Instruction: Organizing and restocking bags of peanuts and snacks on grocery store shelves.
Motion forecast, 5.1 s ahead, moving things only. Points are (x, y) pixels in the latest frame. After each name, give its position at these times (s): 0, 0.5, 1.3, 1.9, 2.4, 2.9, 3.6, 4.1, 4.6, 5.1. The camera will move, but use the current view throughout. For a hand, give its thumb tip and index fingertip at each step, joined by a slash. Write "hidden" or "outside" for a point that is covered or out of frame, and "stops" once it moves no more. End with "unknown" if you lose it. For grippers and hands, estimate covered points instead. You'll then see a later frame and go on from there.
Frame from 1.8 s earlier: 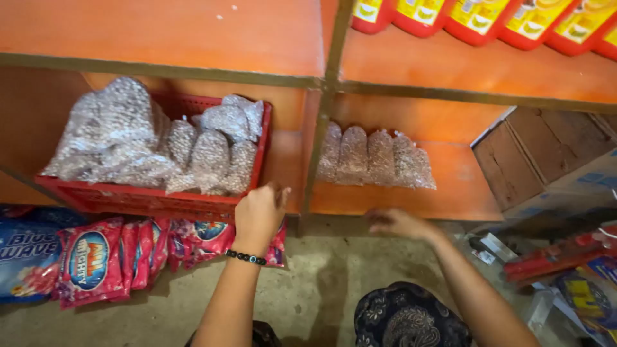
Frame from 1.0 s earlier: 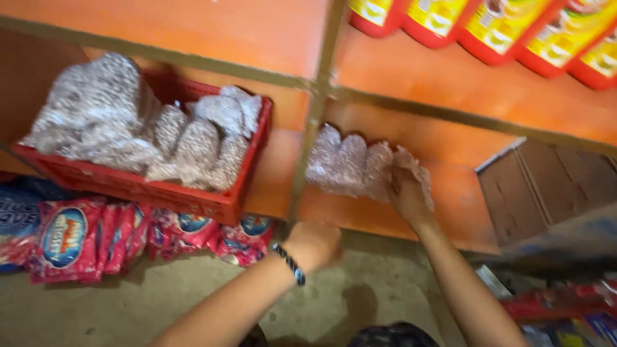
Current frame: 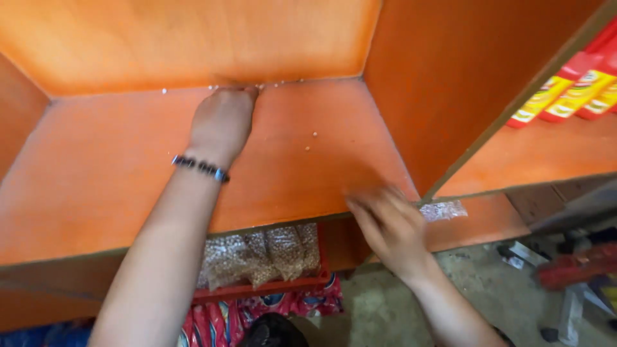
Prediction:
clear bag of peanuts: hidden hidden hidden (403, 201) (397, 220) (386, 287) (281, 294) (131, 206) (103, 188) (102, 183)
left hand: (243, 101)/(247, 99) (255, 94)/(252, 89) (375, 284)/(374, 264) (396, 313)/(391, 310) (388, 255)/(393, 258) (389, 289)/(387, 285) (270, 323)/(265, 290) (82, 241)/(74, 224) (30, 224)/(12, 210) (25, 254)/(10, 230)
right hand: (354, 205)/(355, 196) (326, 167)/(328, 158) (411, 266)/(411, 259) (398, 209)/(396, 196) (410, 244)/(410, 235) (403, 322)/(401, 307) (298, 333)/(287, 299) (123, 223)/(109, 192) (80, 219)/(71, 184) (80, 206)/(63, 183)

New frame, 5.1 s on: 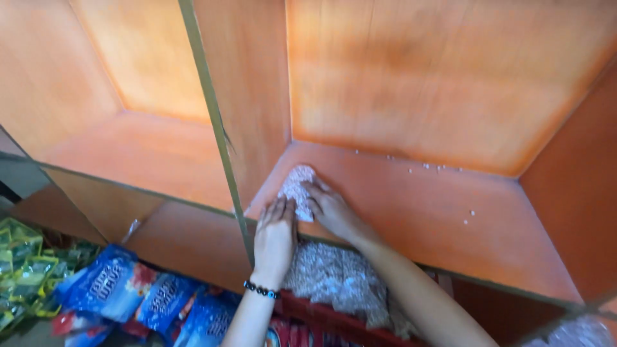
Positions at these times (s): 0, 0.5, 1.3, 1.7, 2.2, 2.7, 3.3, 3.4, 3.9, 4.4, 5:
clear bag of peanuts: (298, 190) (291, 168) (286, 157) (289, 157) (288, 160) (289, 160) (281, 153) stops
left hand: (292, 217)/(288, 200) (279, 188)/(281, 175) (280, 175)/(279, 166) (283, 173)/(282, 166) (283, 177)/(282, 165) (285, 175)/(283, 165) (314, 192)/(308, 161) (343, 217)/(338, 182) outside outside outside
right hand: (308, 200)/(304, 183) (304, 181)/(294, 162) (291, 169)/(291, 153) (293, 169)/(292, 153) (300, 158)/(294, 143) (307, 166)/(300, 150) outside outside outside outside outside

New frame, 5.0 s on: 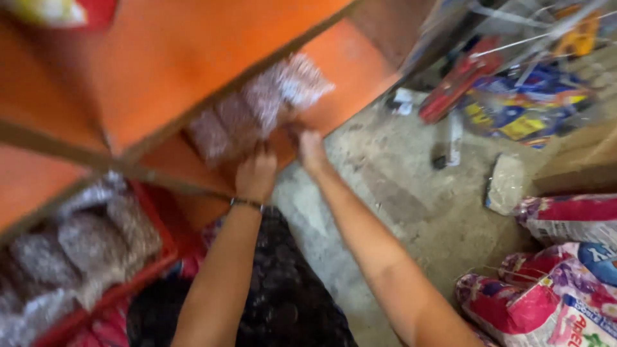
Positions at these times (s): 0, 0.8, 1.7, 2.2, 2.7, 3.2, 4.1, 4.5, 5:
clear bag of peanuts: (265, 99) (269, 114) (266, 123) (262, 174) (195, 274) outside hidden hidden hidden
left hand: (267, 159)/(265, 150) (277, 131)/(272, 111) (270, 162)/(273, 145) (264, 222)/(269, 205) (209, 346)/(210, 328) outside outside unknown
right hand: (294, 137)/(285, 126) (283, 120)/(272, 100) (280, 143)/(276, 126) (282, 196)/(280, 181) (248, 290)/(234, 270) outside unknown

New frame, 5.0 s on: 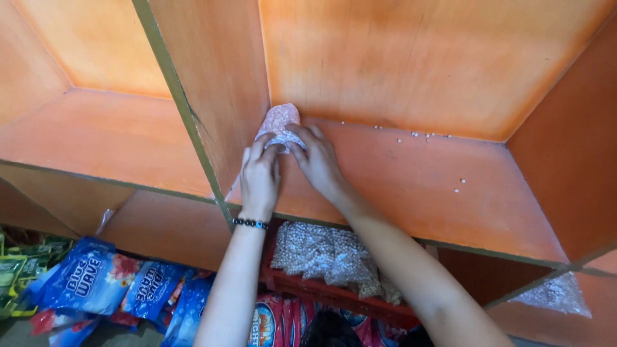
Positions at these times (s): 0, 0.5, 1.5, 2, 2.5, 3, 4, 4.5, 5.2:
clear bag of peanuts: (281, 125) (276, 114) (271, 116) (267, 117) (267, 120) (272, 119) (327, 122) stops
left hand: (272, 159)/(278, 144) (264, 144)/(271, 132) (264, 140)/(262, 129) (266, 142)/(267, 120) (268, 144)/(267, 121) (268, 143)/(267, 122) (412, 238)/(419, 226) (540, 336)/(558, 322) (506, 322)/(504, 303)
right hand: (291, 143)/(290, 126) (281, 130)/(279, 115) (282, 118)/(275, 104) (278, 112)/(270, 100) (281, 113)/(268, 101) (293, 110)/(277, 96) (567, 314)/(564, 303) (555, 325)/(554, 319) (492, 285)/(501, 262)

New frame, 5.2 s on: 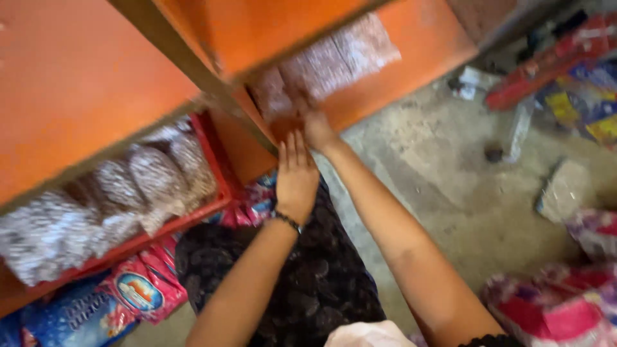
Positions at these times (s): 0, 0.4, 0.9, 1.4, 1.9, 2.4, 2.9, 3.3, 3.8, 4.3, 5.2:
clear bag of peanuts: (274, 96) (278, 85) (294, 95) (340, 122) hidden hidden hidden hidden hidden hidden hidden
left hand: (307, 164)/(301, 143) (307, 166)/(306, 155) (307, 136)/(305, 99) (328, 141)/(344, 113) (357, 217)/(393, 208) (324, 277)/(371, 291) (229, 275)/(193, 300) (156, 291)/(76, 312) (79, 307)/outside outside outside
right hand: (295, 121)/(289, 89) (287, 102)/(284, 77) (319, 114)/(310, 94) (346, 148)/(350, 123) (378, 230)/(438, 147) (397, 208)/(460, 92) (249, 221)/(277, 122) (123, 233)/(114, 124) (19, 237)/outside outside outside

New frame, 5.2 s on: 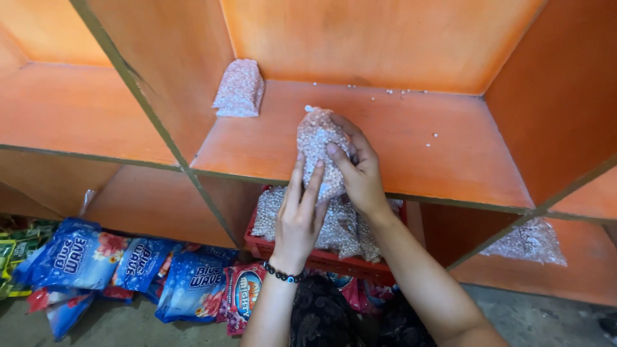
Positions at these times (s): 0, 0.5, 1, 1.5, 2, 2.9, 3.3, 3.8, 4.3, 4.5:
clear bag of peanuts: (323, 152) (289, 142) (268, 124) (257, 106) (241, 89) (232, 89) (229, 85) (232, 85) (227, 87) (226, 85)
left hand: (325, 200)/(321, 164) (295, 187)/(285, 151) (272, 161)/(260, 128) (258, 141)/(248, 112) (226, 115)/(227, 90) (216, 110)/(210, 87) (221, 109)/(219, 89) (223, 111)/(221, 91) (235, 112)/(216, 84) (231, 103)/(211, 82)
right hand: (330, 146)/(335, 118) (294, 136)/(296, 109) (271, 115)/(274, 92) (265, 95)/(263, 80) (252, 74)/(253, 60) (242, 80)/(244, 62) (238, 78)/(244, 61) (237, 75)/(236, 67) (234, 78)/(233, 72) (239, 75)/(236, 64)

